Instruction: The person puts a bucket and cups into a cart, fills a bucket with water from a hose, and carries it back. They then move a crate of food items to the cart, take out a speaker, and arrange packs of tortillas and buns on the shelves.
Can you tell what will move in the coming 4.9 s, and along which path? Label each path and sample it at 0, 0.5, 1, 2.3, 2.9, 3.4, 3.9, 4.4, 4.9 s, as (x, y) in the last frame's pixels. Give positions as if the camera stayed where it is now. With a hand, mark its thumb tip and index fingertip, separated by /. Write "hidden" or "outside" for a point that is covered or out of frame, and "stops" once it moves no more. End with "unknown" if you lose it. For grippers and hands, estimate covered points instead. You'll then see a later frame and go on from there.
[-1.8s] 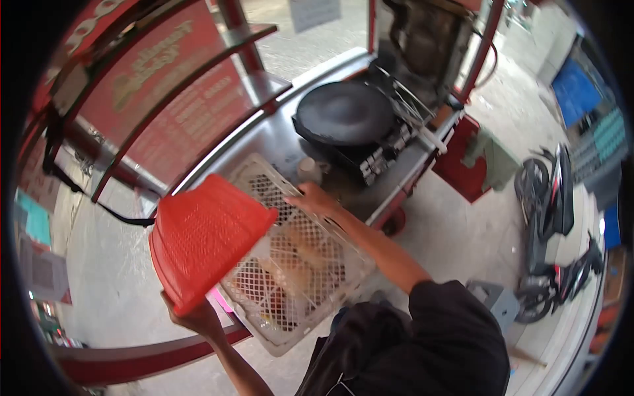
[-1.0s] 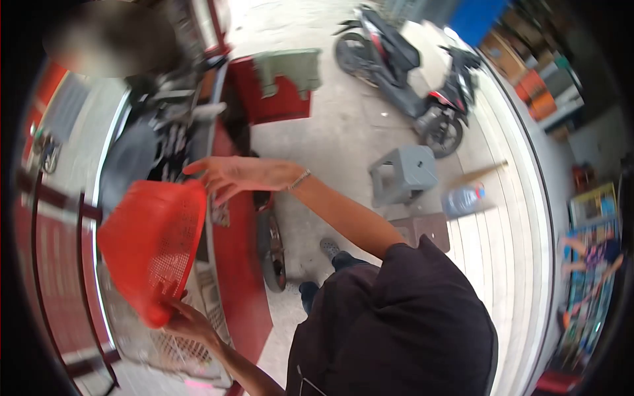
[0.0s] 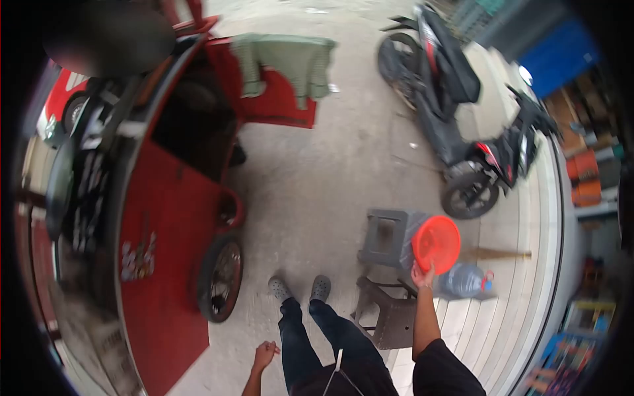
white plastic crate with hinged lid: (99, 342) (99, 342) (99, 342) (84, 330) hidden (80, 375) (80, 338) stops
container with pink lid: outside outside outside (109, 395) (108, 393) stops
bag of orange-red sauce: hidden hidden hidden hidden hidden (96, 373) (96, 373) (98, 366) (84, 381)
left hand: (273, 342)/(275, 349) (159, 390)/(165, 389) (115, 391)/(118, 388) (116, 390)/(105, 394) (116, 392)/outside outside outside unknown
right hand: (432, 259)/(421, 260) (211, 349)/(212, 346) (60, 338)/(54, 328) (59, 319)/(55, 307) unknown

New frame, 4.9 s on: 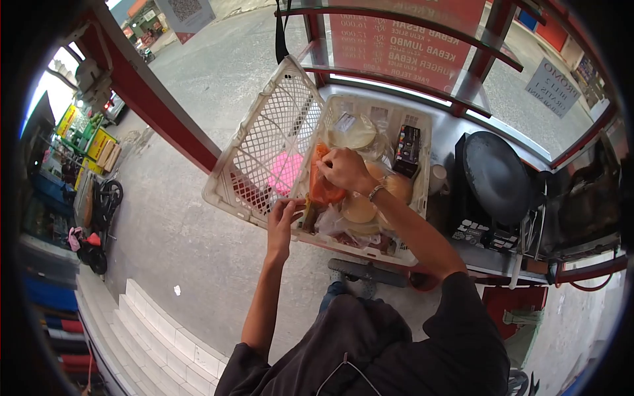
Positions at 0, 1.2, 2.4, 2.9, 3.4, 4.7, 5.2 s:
bag of orange-red sauce: (324, 178) (516, 193) (508, 176) stops
bag of burger buns: (371, 198) (371, 198) (363, 178) (385, 153) outside hidden outside
labelled pack of tortillas: hidden hidden hidden (322, 193) (322, 193) (367, 200) (328, 195)
left hand: (291, 202)/(301, 203) (487, 222)/(487, 214) (346, 165)/(341, 163) (316, 152)/(322, 142) (301, 203)/(299, 195) (354, 196)/(348, 196) (296, 193)/(305, 191)
right hand: (319, 163)/(325, 168) (531, 185)/(524, 175) (419, 179)/(422, 160) (440, 144)/(419, 138) outside (367, 202)/(374, 190) (364, 137)/(372, 146)

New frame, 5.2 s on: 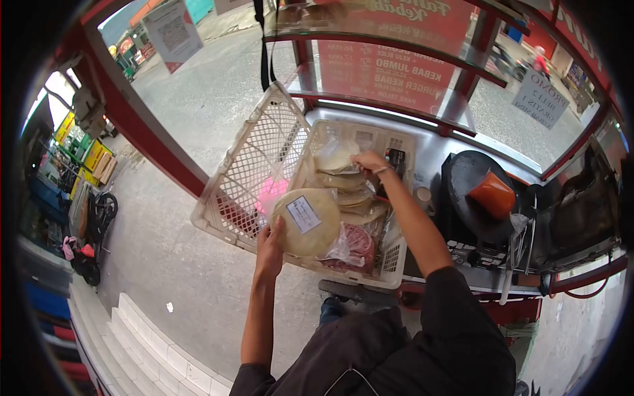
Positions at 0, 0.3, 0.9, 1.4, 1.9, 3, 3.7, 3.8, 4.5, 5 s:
labelled pack of tortillas: (306, 222) (296, 208) (345, 161) (368, 172) (409, 194) (402, 199) (368, 189) (368, 187) (467, 210) (478, 227)
labelled pack of tortillas: (337, 156) (346, 155) (412, 190) (478, 205) (508, 214) (499, 185) (392, 198) (388, 204) (482, 218) (493, 232)
left hand: (278, 219)/(288, 216) (276, 206)/(290, 205) (317, 157)/(332, 163) (325, 173)/(335, 169) (363, 191)/(368, 190) (368, 187)/(381, 178) (327, 193)/(345, 188) (329, 190)/(349, 183) (470, 211)/(463, 209) (478, 223)/(475, 232)
right hand: (348, 161)/(357, 170) (354, 156)/(361, 156) (412, 207)/(407, 198) (491, 232)/(489, 210) (519, 241)/(525, 216) (514, 139)/(512, 131) (376, 148)/(385, 150) (389, 158)/(397, 156) (487, 205)/(472, 199) (493, 215)/(479, 210)

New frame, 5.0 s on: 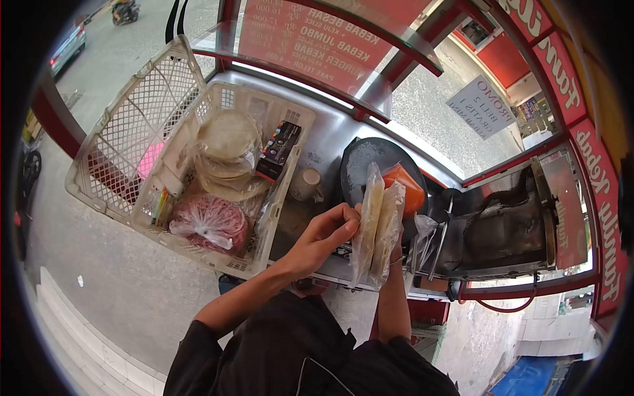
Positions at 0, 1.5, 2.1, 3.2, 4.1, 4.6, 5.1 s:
labelled pack of tortillas: (369, 224) (408, 24) stops
labelled pack of tortillas: (387, 233) (405, 28) stops
clear bag of large tortillas: (228, 137) (227, 134) (216, 129) (289, 183) outside outside outside
left hand: (354, 223)/(351, 232) (207, 147)/(203, 156) (201, 125)/(206, 128) (269, 172)/(260, 146) (184, 160)/(194, 163) (202, 147)/(210, 154) (174, 152)/(181, 150)
right hand: (390, 213)/(372, 204) (227, 156)/(231, 148) (217, 141)/(215, 117) (322, 185)/(314, 176) outside (237, 168)/(252, 165) (277, 136)/(302, 125)

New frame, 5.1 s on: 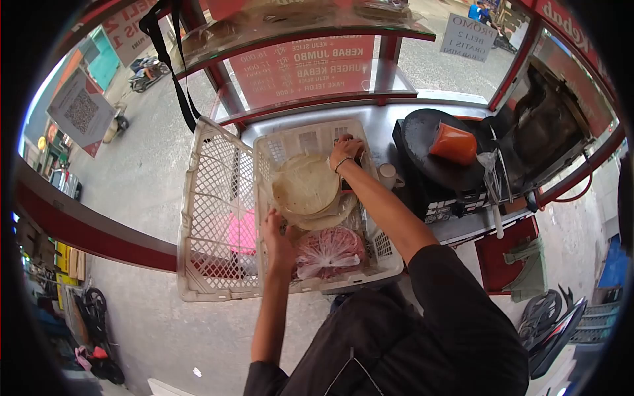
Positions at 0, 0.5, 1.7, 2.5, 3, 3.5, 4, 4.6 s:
black speaker box: (349, 163) (335, 185) (397, 212) (301, 240) (302, 243) (301, 240) (338, 194) (466, 220)
small white speaker: hidden hidden hidden (362, 132) outside outside hidden hidden
left hand: (274, 212)/(273, 208) (317, 192)/(338, 188) (422, 219)/(410, 173) (253, 248)/(288, 220) (256, 246)/(301, 227) (256, 246)/(294, 224) (295, 212)/(316, 181) (432, 238)/(439, 219)
right hand: (338, 155)/(353, 135) (341, 203)/(352, 162) (411, 177)/(376, 175) (359, 119)/(347, 132) outside outside (361, 232)/(360, 177) (494, 244)/(510, 203)

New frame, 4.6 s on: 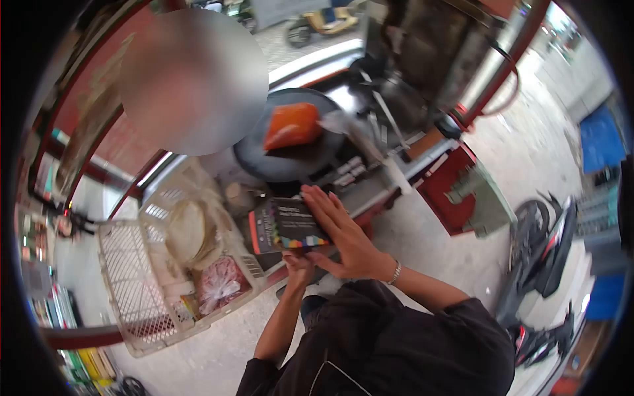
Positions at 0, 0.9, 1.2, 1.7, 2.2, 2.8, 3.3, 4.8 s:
black speaker box: (289, 226) (412, 207) (406, 183) hidden hidden hidden hidden hidden
left hand: (264, 256)/(285, 222) (353, 326)/(350, 333) (362, 298)/(360, 305) (381, 293)/(371, 305) (323, 317)/(325, 317) outside outside outside
right hand: (315, 253)/(311, 195) (410, 219)/(421, 216) (402, 190)/(414, 187) (419, 259)/(419, 257) (249, 307)/(248, 309) (279, 373)/(271, 371) (294, 354)/(285, 353) (304, 346)/(290, 343)

